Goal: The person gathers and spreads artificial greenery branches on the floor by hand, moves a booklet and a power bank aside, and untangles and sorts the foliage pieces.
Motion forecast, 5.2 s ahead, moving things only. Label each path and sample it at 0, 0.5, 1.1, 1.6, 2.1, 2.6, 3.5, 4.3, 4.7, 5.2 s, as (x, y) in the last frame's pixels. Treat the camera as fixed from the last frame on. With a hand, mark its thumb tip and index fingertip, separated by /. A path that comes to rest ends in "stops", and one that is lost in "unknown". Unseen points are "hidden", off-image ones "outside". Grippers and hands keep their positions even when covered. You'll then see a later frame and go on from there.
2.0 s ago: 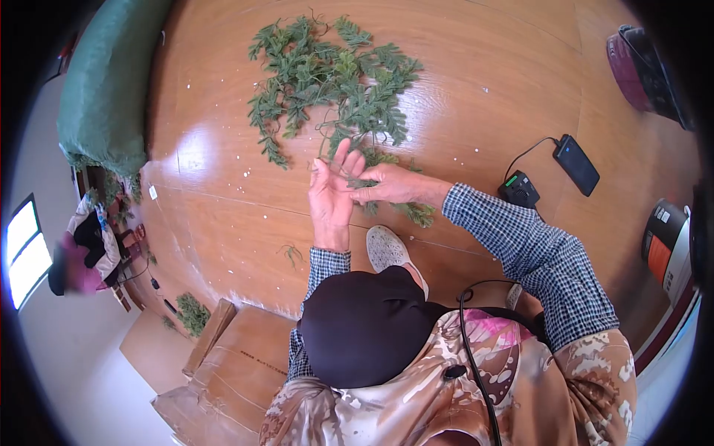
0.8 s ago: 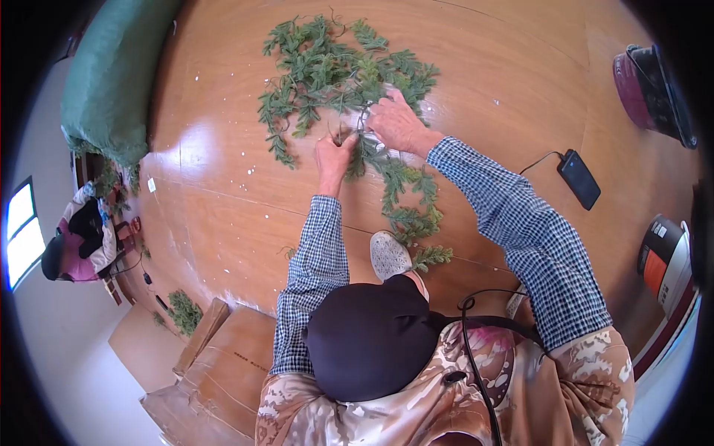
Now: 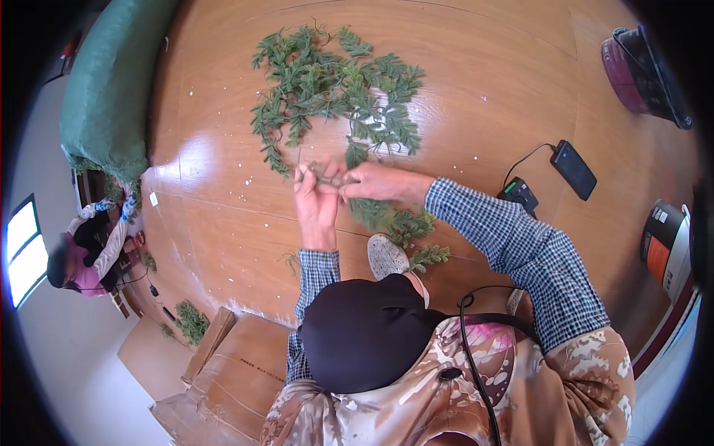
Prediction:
bundle of bare green stems: (316, 176) (266, 212) (318, 180) (331, 160) (317, 182) (276, 212) (312, 190) (359, 192) (343, 200) (352, 191)
forked artificial greenery branch: (368, 205) (391, 220) (391, 220) hidden hidden hidden hidden hidden hidden hidden
forked artificial greenery branch: hidden (368, 120) (361, 134) (384, 168) (375, 202) (404, 217) hidden hidden hidden hidden
tangled artificial greenery branch: hidden hidden hidden hidden (372, 125) (355, 135) (345, 151) (383, 183) (390, 174) (375, 203)
left hand: (306, 166)/(306, 164) (249, 199)/(256, 201) (333, 164)/(335, 153) (351, 147)/(358, 128) (303, 165)/(309, 168) (269, 191)/(270, 196) (327, 179)/(323, 163) (364, 181)/(365, 169) (345, 182)/(350, 171) (350, 171)/(356, 174)
right hand: (340, 196)/(346, 199) (379, 204)/(388, 192) (392, 150)/(396, 151) (365, 128)/(370, 125) (349, 206)/(358, 202) (378, 130)/(379, 125) (375, 124)/(365, 115) (377, 173)/(371, 180) (382, 168)/(379, 177) (389, 209)/(397, 203)

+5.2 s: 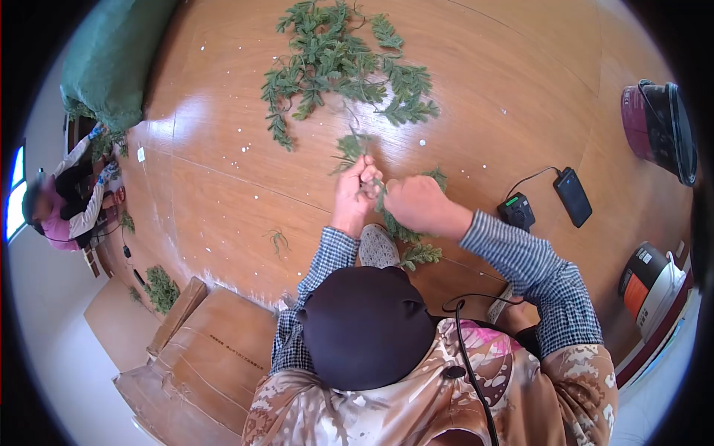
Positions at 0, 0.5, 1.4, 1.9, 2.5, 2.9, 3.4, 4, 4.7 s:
bundle of bare green stems: (359, 176) (326, 180) (299, 179) (309, 165) (276, 178) (228, 249) (284, 300) hidden hidden
tangled artificial greenery branch: (382, 192) (409, 210) hidden hidden hidden hidden hidden hidden hidden
leafy artificial greenery branch: hidden (406, 94) (406, 94) (406, 94) (406, 94) (406, 94) (399, 98) (371, 87) (343, 146)
left hand: (361, 154)/(367, 159) (320, 169)/(340, 175) (311, 164)/(310, 155) (317, 144)/(326, 142) (266, 169)/(271, 168) (228, 237)/(233, 245) (297, 309)/(261, 283) (308, 323)/(292, 306) (330, 127)/(332, 119)
right hand: (396, 200)/(404, 196) (415, 194)/(404, 182) (358, 149)/(355, 151) (368, 154)/(364, 142) (338, 186)/(332, 177) (354, 242)/(355, 230) (382, 70)/(384, 51) (374, 55)/(363, 54) (366, 94)/(363, 85)

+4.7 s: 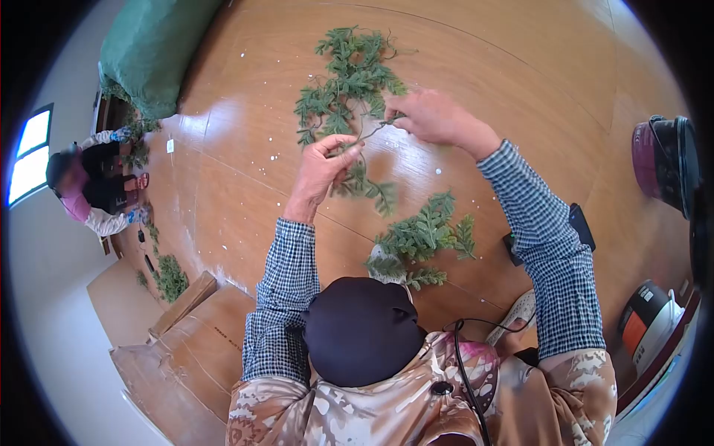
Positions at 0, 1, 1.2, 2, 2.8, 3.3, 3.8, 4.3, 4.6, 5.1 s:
black power bank: (581, 226) (581, 226) (581, 226) (581, 226) (570, 217) (574, 227) (557, 234) (520, 256) (385, 269) (94, 227)
small black box with green label: (512, 248) (512, 248) (512, 248) (512, 248) (512, 248) (512, 248) (529, 241) (494, 265) (326, 290) (112, 257)
leafy artificial greenery branch: (366, 167) (358, 167) (367, 170) (392, 241) (415, 239) (415, 239) hidden hidden hidden hidden
left hand: (357, 149)/(359, 142) (277, 142)/(305, 144) (283, 143)/(312, 139) (313, 162)/(319, 166) (334, 311)/(329, 296) (452, 281)/(456, 265) (538, 251)/(520, 230) (492, 267)/(475, 248) (288, 290)/(320, 273) (102, 271)/(118, 257)
right hand: (390, 124)/(389, 115) (381, 106)/(354, 111) (384, 95)/(353, 110) (381, 223)/(388, 215) (561, 207)/(562, 186) (571, 241)/(593, 212) (548, 249)/(563, 226) (516, 274)/(506, 253) (342, 311)/(359, 255) (71, 254)/(96, 227)

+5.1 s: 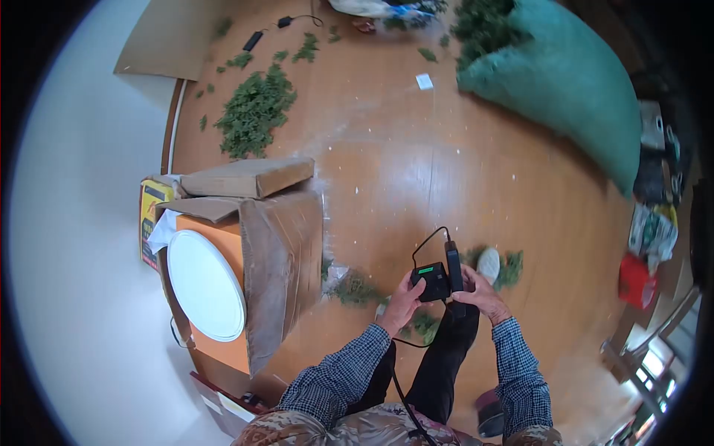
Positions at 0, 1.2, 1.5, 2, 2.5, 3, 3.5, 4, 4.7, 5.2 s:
black power bank: (455, 277) (340, 120) (339, 129) (343, 128) (347, 133) (350, 127) stops
small black box with green label: (431, 281) (364, 138) (369, 141) (375, 143) stops
large bunch of artificial greenery: (254, 111) (254, 111) (254, 111) (254, 111) (254, 111) (254, 111) (254, 111) (252, 107) (282, 105) (305, 136)
left hand: (421, 280)/(424, 273) (358, 139)/(361, 144) (368, 139)/(367, 145) (376, 145)/(381, 150) (381, 154)/(380, 152) (313, 140)/(313, 140) (285, 130)/(284, 139) (276, 126)/(267, 142) (265, 114)/(262, 121) (310, 137)/(305, 144)
right hand: (452, 297)/(451, 265) (357, 121)/(343, 114) (354, 125)/(335, 124) (354, 127)/(333, 128) (357, 124)/(339, 132) (299, 130)/(292, 135) (238, 166)/(235, 171) (243, 120)/(240, 122) (257, 113)/(255, 114) (304, 124)/(296, 131)

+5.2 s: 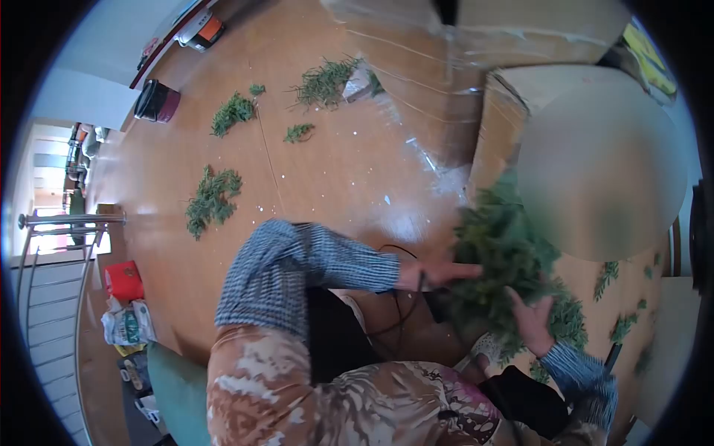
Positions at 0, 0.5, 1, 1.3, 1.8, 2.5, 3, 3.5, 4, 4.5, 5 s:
large bunch of artificial greenery: (500, 262) (263, 131) (326, 134) stops
loose bunch of artificial greenery: hidden hidden (530, 322) (530, 322) (513, 285) (528, 255) (527, 248) (533, 249) (552, 261) (553, 261) (543, 257)
small artificial greenery cluster: (618, 330) (618, 330) (618, 330) (618, 330) (618, 330) (618, 330) (619, 328) (604, 294) stops
spreading artificial greenery branch: hidden hidden (606, 235) (606, 235) (606, 235) (606, 235) (606, 235) (606, 235) (606, 235) (604, 220) (586, 218)
left hand: (480, 270)/(490, 250) (241, 163)/(248, 158) (385, 232)/(390, 225) (495, 262)/(510, 235) (489, 318)/(522, 292) (497, 324)/(528, 311) (519, 277)/(543, 264) (526, 278)/(546, 266) (589, 246)/(597, 234) (589, 260)/(598, 225) (574, 261)/(587, 225)
right hand: (505, 290)/(517, 269) (243, 116)/(251, 106) (581, 304)/(588, 300) (584, 353)/(583, 358) (568, 292)/(582, 290) (548, 304)/(557, 297) (616, 324)/(626, 325) (604, 310)/(611, 306) (617, 293)/(621, 291) (621, 229)/(621, 225) (638, 313)/(641, 315)

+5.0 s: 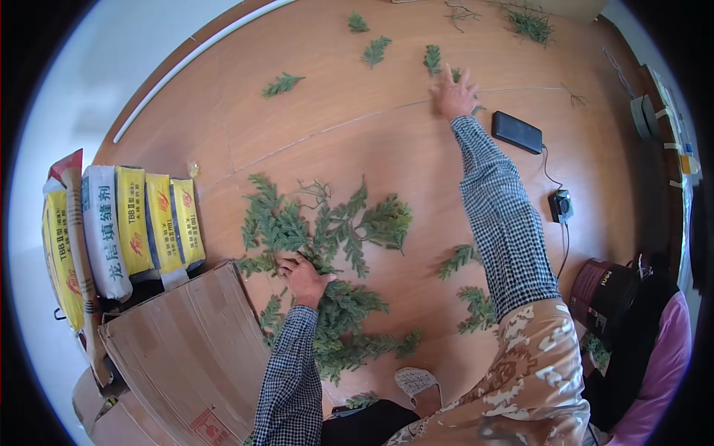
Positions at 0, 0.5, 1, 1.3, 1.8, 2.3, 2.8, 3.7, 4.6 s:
loose bunch of artificial greenery: (335, 301) (328, 299) (327, 298) (332, 298) (325, 295) (332, 308) (332, 304) (323, 312) (297, 419)
narrow artificial greenery sprig: (462, 89) (391, 162) (391, 162) (391, 162) (391, 162) (391, 162) (385, 161) hidden hidden
small green leaf sprig: (432, 59) (430, 56) (357, 122) (357, 122) (357, 122) (357, 122) (347, 127) hidden hidden
small green leaf sprig: (376, 50) (376, 50) (376, 50) (344, 67) hidden hidden hidden hidden hidden
small green leaf sprig: (282, 84) (282, 84) (282, 84) (282, 84) (266, 122) (282, 178) stops
left hand: (333, 278)/(289, 254) (332, 278)/(286, 254) (333, 278)/(288, 255) (332, 275)/(289, 253) (330, 275)/(289, 253) (328, 297)/(300, 270) (260, 263)/(246, 256) (295, 350)/(297, 346) outside/(286, 433)
right hand: (442, 87)/(448, 76) (409, 80)/(413, 71) (372, 85)/(364, 74) (339, 82)/(346, 72) (269, 145)/(271, 126) (252, 256)/(251, 234) (336, 143)/(341, 125) (318, 299)/(314, 247) (314, 440)/(284, 435)

